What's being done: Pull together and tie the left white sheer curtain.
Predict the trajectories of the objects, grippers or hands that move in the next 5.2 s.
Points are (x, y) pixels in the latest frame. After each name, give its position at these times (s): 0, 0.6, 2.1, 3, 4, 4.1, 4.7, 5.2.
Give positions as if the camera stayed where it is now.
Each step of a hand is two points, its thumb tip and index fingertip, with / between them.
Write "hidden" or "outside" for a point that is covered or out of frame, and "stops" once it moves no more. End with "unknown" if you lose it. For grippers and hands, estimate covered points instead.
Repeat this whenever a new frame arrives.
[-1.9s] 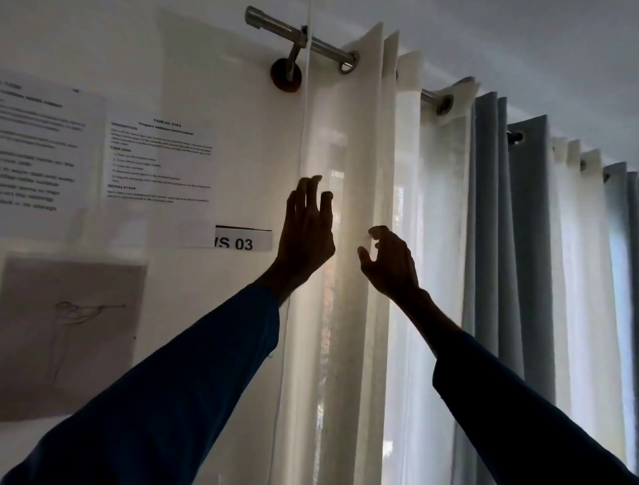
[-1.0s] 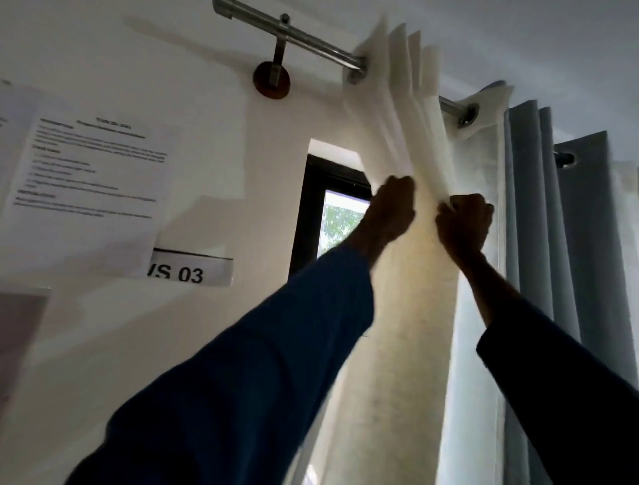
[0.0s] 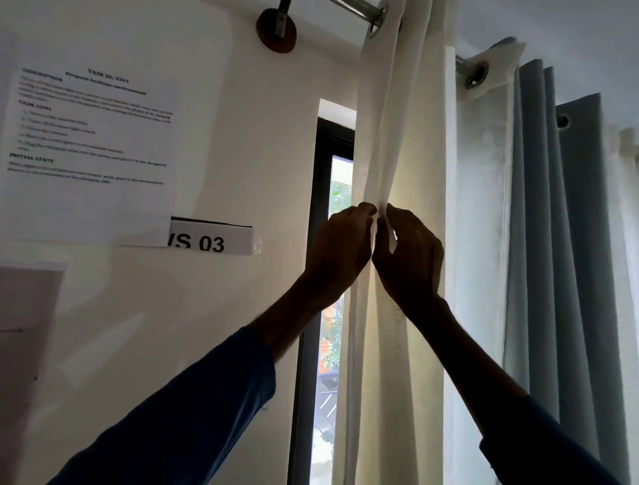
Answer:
white sheer curtain: (414, 250) (420, 252) (409, 239) (421, 252) (416, 244) (425, 246) (435, 252) (435, 245)
left hand: (374, 227)/(369, 216) (390, 204)/(387, 215) (346, 220)/(347, 211) (377, 225)/(367, 221) (360, 221)/(344, 210) (368, 224)/(356, 222) (398, 227)/(380, 254) (394, 233)/(376, 241)
right hand: (377, 222)/(385, 219) (387, 246)/(390, 243) (399, 219)/(389, 217) (394, 252)/(385, 247) (393, 213)/(380, 204) (408, 218)/(400, 216) (408, 252)/(402, 242) (444, 245)/(472, 228)

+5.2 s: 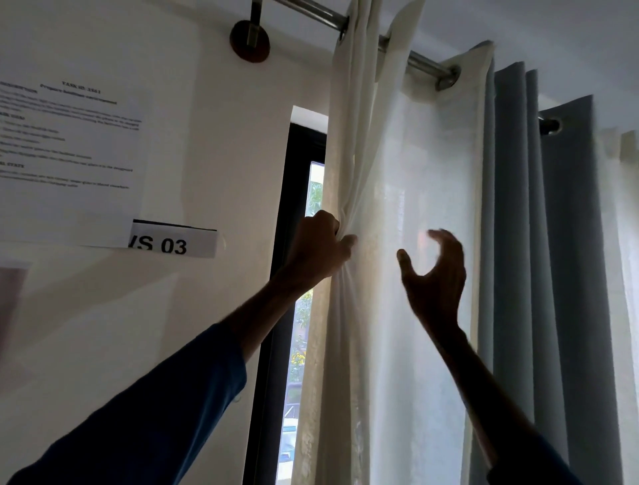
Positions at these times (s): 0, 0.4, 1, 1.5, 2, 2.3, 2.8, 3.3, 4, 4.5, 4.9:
white sheer curtain: (389, 250) (382, 250) (379, 251) (323, 252) (329, 266) (334, 269) (343, 270) (356, 275) (354, 327) (345, 357) (332, 430)
left hand: (350, 238)/(325, 245) (348, 234)/(318, 245) (340, 233)/(311, 245) (314, 233)/(305, 237) (325, 233)/(310, 255) (342, 236)/(321, 248) (345, 232)/(336, 229) (343, 247)/(325, 241) (359, 308)/(339, 313) (362, 334)/(343, 351) (346, 390)/(332, 384)
right hand: (402, 250)/(432, 233) (382, 238)/(411, 242) (415, 238)/(459, 237) (322, 229)/(323, 229) (330, 265)/(322, 256) (339, 275)/(332, 262) (362, 248)/(343, 252) (363, 261)/(365, 264) (355, 334)/(362, 309) (334, 390)/(333, 375) (321, 441)/(332, 434)

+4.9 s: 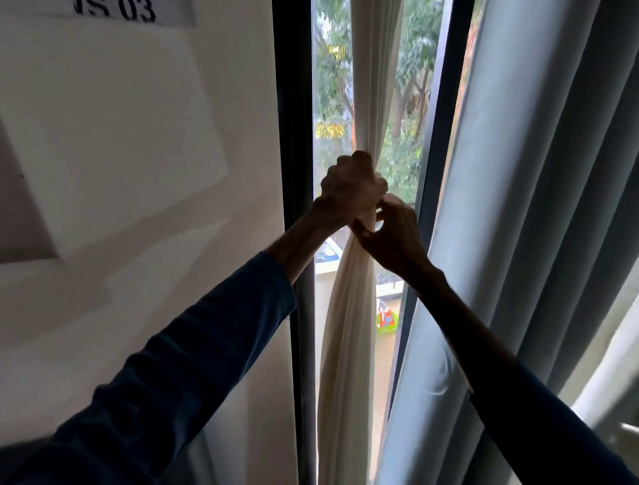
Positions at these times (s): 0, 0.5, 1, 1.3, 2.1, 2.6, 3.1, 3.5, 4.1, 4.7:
white sheer curtain: (361, 210) (357, 265) (361, 270) (366, 273) (364, 294) (363, 300) (359, 300) (370, 300) (373, 304) (375, 307)
left hand: (376, 172)/(361, 171) (389, 256)/(359, 265) (365, 277)/(351, 272) (356, 285)/(352, 287) (366, 321)/(357, 309) (349, 384)/(345, 367) (361, 400)/(350, 378) (362, 409)/(358, 381) (314, 383)/(327, 376) (348, 388)/(359, 376)
right hand: (352, 220)/(362, 215) (357, 286)/(359, 294) (360, 288)/(359, 290) (363, 300)/(365, 296) (369, 331)/(364, 330) (357, 370)/(372, 378) (350, 375)/(355, 393) (358, 362)/(360, 382) (362, 373)/(374, 387) (361, 392)/(362, 394)

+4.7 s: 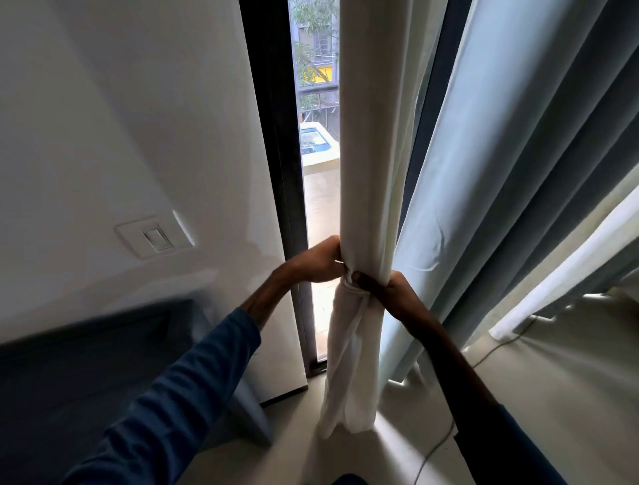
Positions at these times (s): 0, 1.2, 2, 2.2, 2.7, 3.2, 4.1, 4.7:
white sheer curtain: (371, 190) (352, 186) (352, 186) (351, 186) (355, 184) (360, 186) (356, 186) (348, 179)
left hand: (341, 273)/(352, 262) (355, 234)/(337, 249) (344, 277)/(339, 264) (334, 280)/(334, 270) (324, 269)/(327, 260) (331, 278)/(342, 268) (364, 258)/(362, 255) (351, 244)/(348, 249)
right hand: (355, 276)/(356, 278) (343, 291)/(347, 285) (361, 312)/(333, 303) (356, 281)/(366, 262) (337, 295)/(337, 292) (337, 297)/(341, 282) (386, 274)/(378, 273) (413, 254)/(412, 255)

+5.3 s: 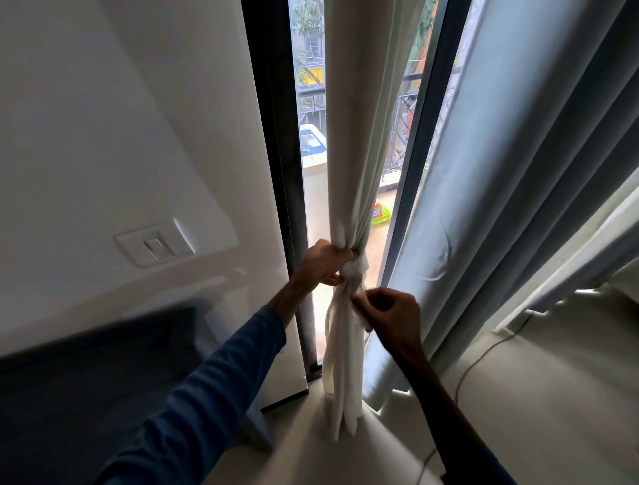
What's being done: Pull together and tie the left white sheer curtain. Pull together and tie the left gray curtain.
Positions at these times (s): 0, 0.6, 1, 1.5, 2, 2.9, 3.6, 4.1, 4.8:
white sheer curtain: (353, 190) (356, 183) (355, 186) (360, 192) (341, 189) hidden hidden hidden hidden
gray curtain: (509, 175) (509, 175) (509, 175) (509, 175) (509, 175) (509, 175) (509, 175) outside outside
left hand: (356, 254)/(347, 256) (355, 266)/(355, 268) (363, 269)/(354, 269) (358, 276)/(356, 274) (359, 267)/(349, 263) (427, 193)/(423, 194) outside unknown
right hand: (354, 296)/(359, 303) (365, 276)/(360, 263) (369, 278)/(359, 265) (363, 299)/(361, 279) (357, 291)/(373, 281) (453, 184)/(465, 173) outside unknown

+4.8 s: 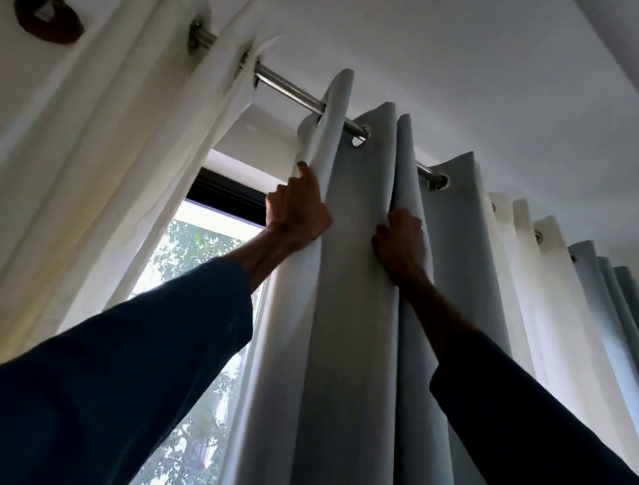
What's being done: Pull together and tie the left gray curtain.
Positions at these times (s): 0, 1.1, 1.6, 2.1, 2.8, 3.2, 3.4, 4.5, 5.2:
gray curtain: (364, 300) (370, 286) (373, 275) (374, 293) (376, 303) (393, 311) (394, 309) (382, 312) (377, 317)
left hand: (321, 204)/(296, 160) (305, 192)/(297, 171) (316, 196)/(311, 185) (294, 221)/(304, 198) (295, 246)/(295, 232) (308, 229)/(313, 241) (337, 211)/(321, 235) (319, 260)/(339, 198) (315, 266)/(322, 258)
right hand: (383, 231)/(391, 225) (362, 226)/(359, 233) (358, 219)/(354, 223) (334, 225)/(337, 238) (339, 242)/(345, 258) (314, 242)/(317, 246) (318, 243)/(309, 239) (385, 258)/(394, 268) (327, 248)/(331, 267)

